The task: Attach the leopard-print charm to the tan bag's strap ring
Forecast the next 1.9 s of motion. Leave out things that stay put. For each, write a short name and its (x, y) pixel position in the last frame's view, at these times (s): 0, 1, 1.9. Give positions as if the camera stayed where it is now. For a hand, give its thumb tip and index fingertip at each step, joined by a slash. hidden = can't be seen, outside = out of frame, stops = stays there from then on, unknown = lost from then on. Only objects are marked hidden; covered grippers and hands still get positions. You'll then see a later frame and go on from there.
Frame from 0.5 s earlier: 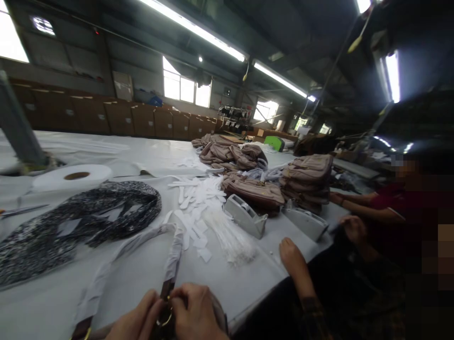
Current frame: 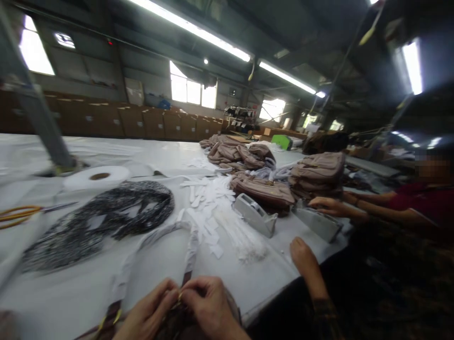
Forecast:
leopard-print charm with gold ring: (180, 319) (164, 332) (166, 331)
left hand: (176, 294)/(175, 304) (168, 283)/(166, 292) (168, 289)/(167, 296)
right hand: (183, 295)/(178, 299) (178, 287)/(179, 295) (172, 293)/(172, 301)

